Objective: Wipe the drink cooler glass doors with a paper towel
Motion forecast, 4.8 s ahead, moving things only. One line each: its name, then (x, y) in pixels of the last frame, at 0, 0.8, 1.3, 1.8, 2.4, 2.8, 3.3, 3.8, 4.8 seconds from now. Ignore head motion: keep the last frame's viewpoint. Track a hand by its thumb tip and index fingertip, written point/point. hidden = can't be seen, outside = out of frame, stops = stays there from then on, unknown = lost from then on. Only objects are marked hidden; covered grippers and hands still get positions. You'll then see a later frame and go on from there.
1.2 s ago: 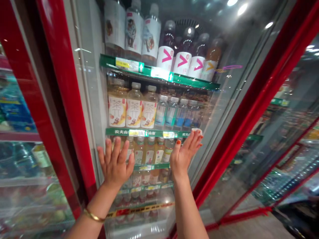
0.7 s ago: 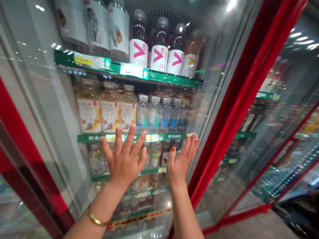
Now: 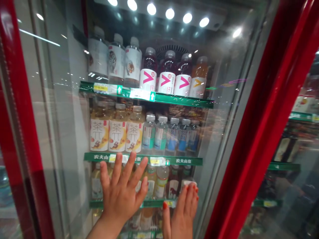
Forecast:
white paper towel: (188, 185) (173, 166) (178, 174) (179, 176) (184, 160) (155, 153) (132, 148) (116, 145) (200, 178)
left hand: (146, 176)/(146, 160) (144, 175)/(147, 160) (144, 175)/(146, 161) (145, 176)/(145, 160) (118, 188)/(104, 173) (108, 186)/(92, 171) (93, 213)/(79, 183) (67, 218)/(43, 197) (102, 192)/(88, 179)
right hand: (168, 198)/(188, 184) (156, 192)/(171, 170) (165, 194)/(176, 174) (167, 195)/(178, 174) (164, 184)/(172, 161) (138, 178)/(144, 157) (118, 177)/(116, 154) (101, 177)/(98, 152) (179, 193)/(197, 183)

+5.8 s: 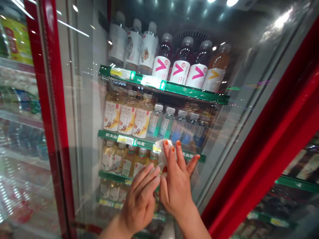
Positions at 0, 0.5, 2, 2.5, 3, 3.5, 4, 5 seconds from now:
white paper towel: (163, 150) (132, 135) (104, 106) (122, 106) (110, 106) (96, 112) (110, 97) (193, 164)
left hand: (147, 187)/(160, 177) (134, 156)/(133, 143) (137, 122)/(107, 92) (144, 123)/(122, 91) (132, 129)/(112, 101) (116, 132)/(97, 106) (129, 127)/(118, 99) (180, 171)/(200, 163)
right hand: (165, 173)/(171, 149) (168, 177)/(183, 158) unknown

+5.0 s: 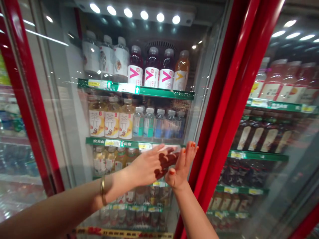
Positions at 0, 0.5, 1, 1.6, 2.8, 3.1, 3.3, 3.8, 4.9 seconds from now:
white paper towel: (169, 153) (173, 157) (149, 165) (75, 152) (121, 156) (77, 113) (109, 151) (110, 154) (84, 102)
left hand: (161, 161)/(174, 151) (164, 166)/(177, 160) (144, 176)/(156, 169) (102, 162)/(89, 150) (122, 166)/(117, 150) (103, 140)/(86, 123) (119, 161)/(117, 147) (120, 166)/(118, 151) (112, 126)/(96, 104)
right hand: (172, 170)/(183, 151) (181, 177)/(195, 160) (176, 167)/(187, 154) (158, 153)/(160, 140) (158, 154)/(160, 141) (158, 154)/(159, 141) (159, 154)/(160, 141) (158, 154)/(159, 140) (150, 156)/(159, 139)

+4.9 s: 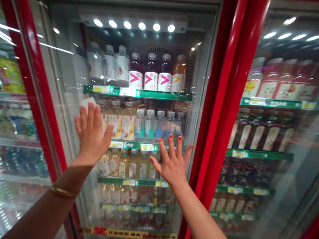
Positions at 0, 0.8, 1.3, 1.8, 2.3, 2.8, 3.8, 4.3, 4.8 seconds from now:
white paper towel: (90, 106) (142, 136) (167, 151) (112, 159) (77, 159) (74, 149) (82, 133) (83, 126) (118, 134)
right hand: (150, 156)/(159, 139) (172, 172)/(183, 156) (184, 180)/(200, 160) (153, 166)/(151, 149) (126, 164)/(115, 153) (127, 160)/(124, 145) (134, 157)/(131, 144) (135, 158)/(134, 144) (153, 164)/(151, 149)

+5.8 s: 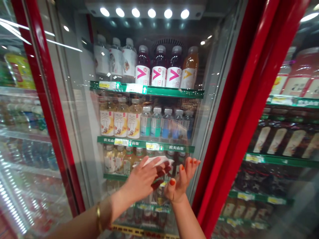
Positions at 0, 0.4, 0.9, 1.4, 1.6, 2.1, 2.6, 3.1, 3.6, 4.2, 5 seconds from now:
white paper towel: (159, 163) (146, 145) (163, 164) (159, 157) (133, 133) (110, 132) (82, 156) (80, 172) (97, 171) (128, 180) (103, 178)
left hand: (162, 174)/(171, 163) (149, 157)/(153, 143) (162, 173)/(171, 161) (162, 167)/(174, 157) (146, 147)/(150, 133) (125, 148)/(123, 132) (104, 163)/(89, 151) (101, 179)/(84, 170) (106, 180)/(92, 170) (134, 192)/(130, 176) (104, 174)/(87, 164)
right hand: (174, 178)/(181, 168) (156, 159)/(165, 145) (173, 165)/(181, 154) (174, 169)/(179, 157) (173, 170)/(184, 159) (170, 167)/(181, 156) (145, 169)/(144, 156) (134, 175)/(127, 162) (134, 177)/(126, 166) (132, 181)/(126, 170) (134, 179)/(127, 168)

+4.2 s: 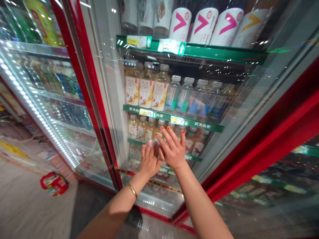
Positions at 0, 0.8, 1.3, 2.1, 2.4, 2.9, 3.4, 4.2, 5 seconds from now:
white paper towel: (151, 145) (132, 139) (123, 113) (157, 129) (173, 120) (185, 126) (211, 137) (117, 81) (131, 94)
left hand: (156, 155)/(152, 142) (132, 136)/(119, 125) (133, 120)/(120, 104) (162, 145)/(169, 132) (174, 140)/(182, 121) (181, 142)/(193, 130) (191, 146)/(211, 143) (135, 107)/(123, 85) (143, 108)/(143, 87)
right hand: (160, 145)/(155, 135) (161, 144)/(156, 133) (163, 142)/(160, 130) (181, 138)/(192, 126) (190, 140)/(203, 131) (188, 142)/(208, 136) (192, 151)/(209, 147) (191, 143)/(202, 133) (170, 130)/(174, 117)

